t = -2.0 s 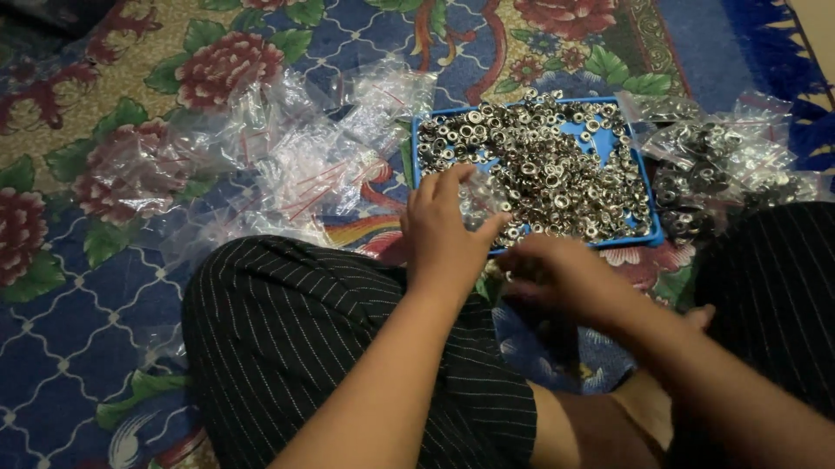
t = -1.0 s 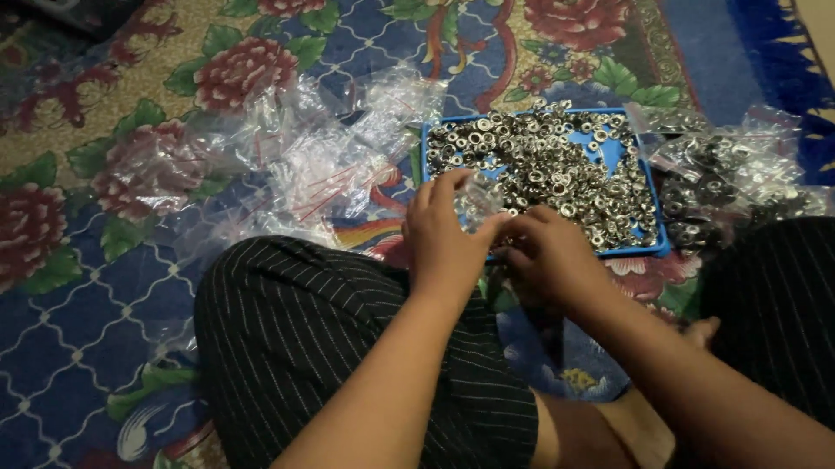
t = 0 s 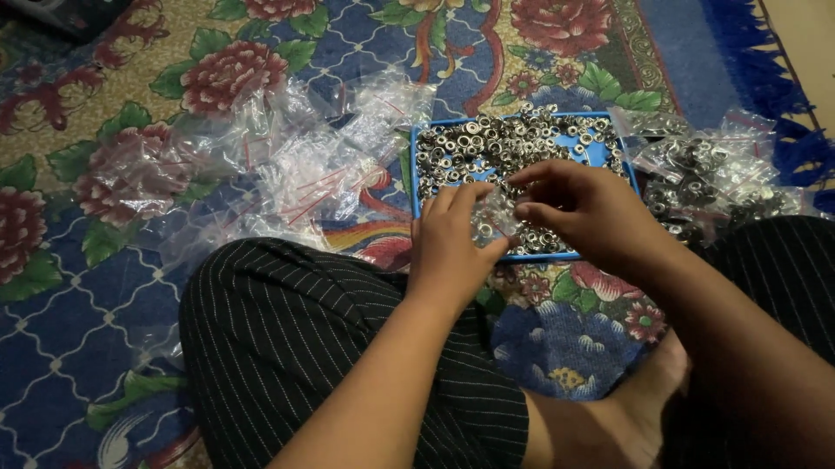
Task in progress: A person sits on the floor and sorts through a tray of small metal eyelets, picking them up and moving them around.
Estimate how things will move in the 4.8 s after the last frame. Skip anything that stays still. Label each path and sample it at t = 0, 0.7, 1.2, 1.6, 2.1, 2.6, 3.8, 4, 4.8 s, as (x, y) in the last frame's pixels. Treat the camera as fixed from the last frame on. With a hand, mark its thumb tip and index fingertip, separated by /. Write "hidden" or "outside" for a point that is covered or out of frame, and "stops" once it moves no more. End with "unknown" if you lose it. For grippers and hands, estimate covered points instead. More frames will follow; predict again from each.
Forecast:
small clear zip bag of eyelets: (493, 216) (475, 203) (490, 210) (490, 210) (493, 217) (493, 220) (492, 215) (493, 218) (487, 211)
left hand: (504, 245)/(490, 191) (503, 224)/(466, 172) (510, 239)/(482, 185) (509, 237)/(481, 184) (509, 246)/(486, 191) (505, 246)/(489, 193) (509, 243)/(487, 191) (509, 247)/(489, 191) (509, 234)/(485, 185)
right hand: (524, 216)/(511, 182) (510, 247)/(511, 231) (530, 195)/(530, 184) (534, 207)/(535, 190) (518, 254)/(518, 233) (532, 210)/(533, 197) (540, 258)/(544, 239) (540, 253)/(543, 236) (533, 228)/(533, 215)

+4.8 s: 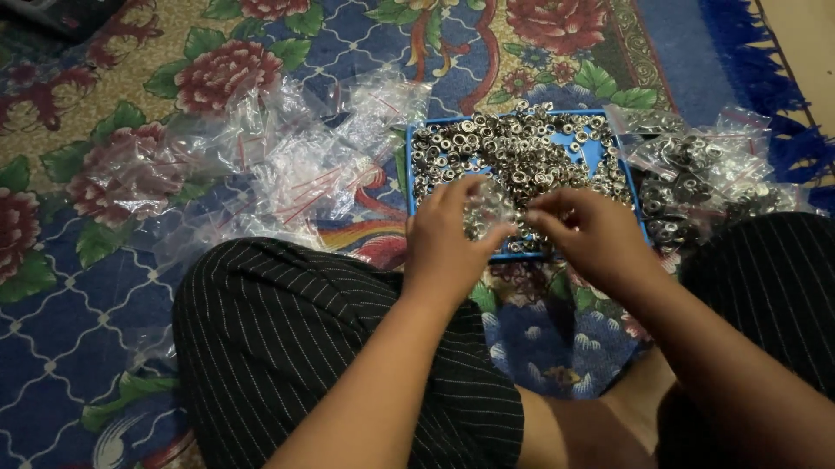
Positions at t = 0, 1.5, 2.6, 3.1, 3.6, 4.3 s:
small clear zip bag of eyelets: (487, 208) (470, 184) (496, 205) (497, 209) (503, 210) (502, 216)
left hand: (509, 231)/(484, 182) (493, 193)/(459, 158) (511, 230)/(487, 178) (512, 235)/(489, 180) (516, 239)/(493, 182) (512, 247)/(495, 188)
right hand: (533, 225)/(533, 212) (519, 219)/(523, 211) (530, 255)/(530, 240) (522, 252)/(526, 240) (521, 252)/(528, 243) (546, 184)/(548, 175)

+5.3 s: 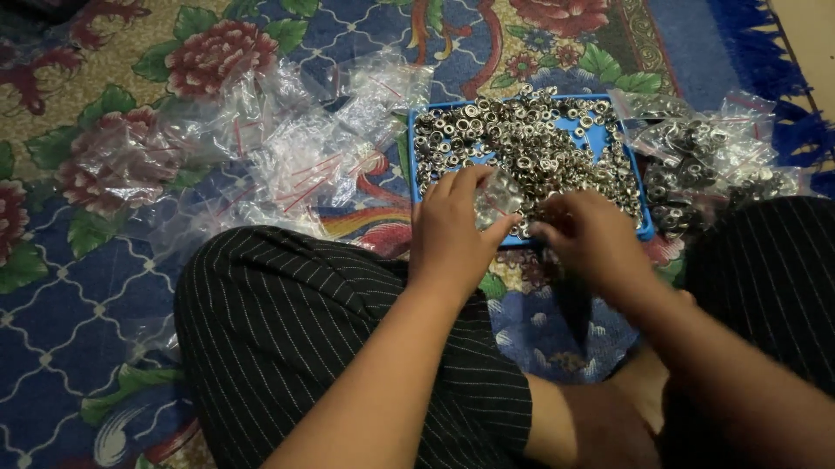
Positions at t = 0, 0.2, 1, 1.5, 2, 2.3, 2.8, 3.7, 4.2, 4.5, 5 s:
right hand: (540, 238)/(549, 213) (539, 239)/(543, 223) (546, 193)/(544, 182) (533, 192)/(532, 165) (535, 220)/(531, 204) (528, 192)/(519, 171) (512, 194)/(499, 172) (529, 230)/(533, 217) (522, 192)/(524, 187) (515, 200)/(514, 194) (535, 241)/(536, 226)

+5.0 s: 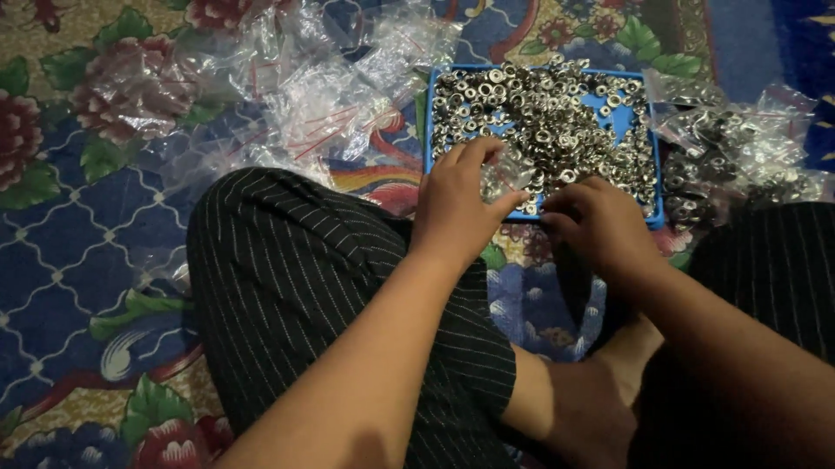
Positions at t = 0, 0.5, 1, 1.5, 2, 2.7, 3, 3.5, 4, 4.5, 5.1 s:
small clear zip bag of eyelets: (505, 173) (507, 174) (515, 184) (519, 189) (512, 179) (514, 179) stops
left hand: (523, 202)/(500, 152) (522, 200)/(502, 151) (521, 213)/(512, 162) (513, 221)/(514, 165) (521, 208)/(506, 156) (522, 209)/(507, 157) (522, 213)/(512, 160) (524, 206)/(507, 157) (523, 210)/(507, 159) (526, 212)/(510, 161) (527, 208)/(517, 158)
right hand: (550, 223)/(553, 208) (548, 219)/(550, 211) (551, 211)/(554, 209) (540, 166)/(536, 161) (562, 169)/(563, 160) (564, 187)/(560, 170) (530, 169)/(534, 146) (555, 175)/(559, 162) (555, 204)/(556, 193) (561, 175)/(561, 163) (548, 171)/(547, 156)

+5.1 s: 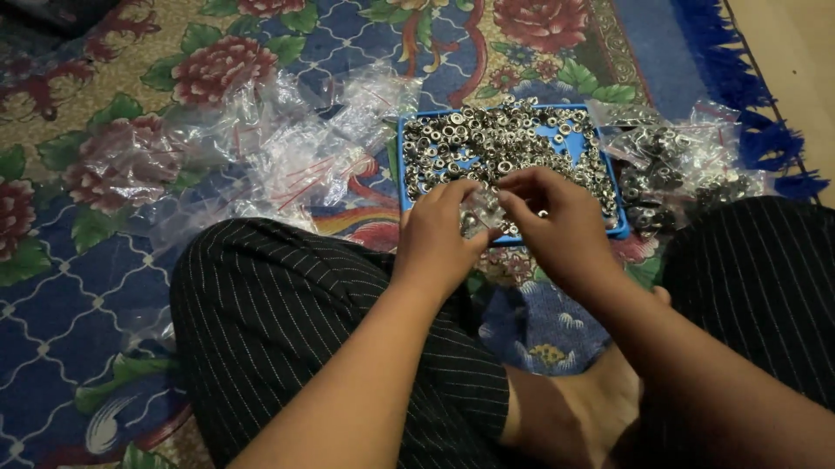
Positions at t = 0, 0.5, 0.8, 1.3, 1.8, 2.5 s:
right hand: (503, 200)/(501, 187) (515, 233)/(516, 221) (520, 223)/(522, 217) (506, 193)/(503, 191) (512, 229)/(512, 221) (492, 203)/(481, 190)

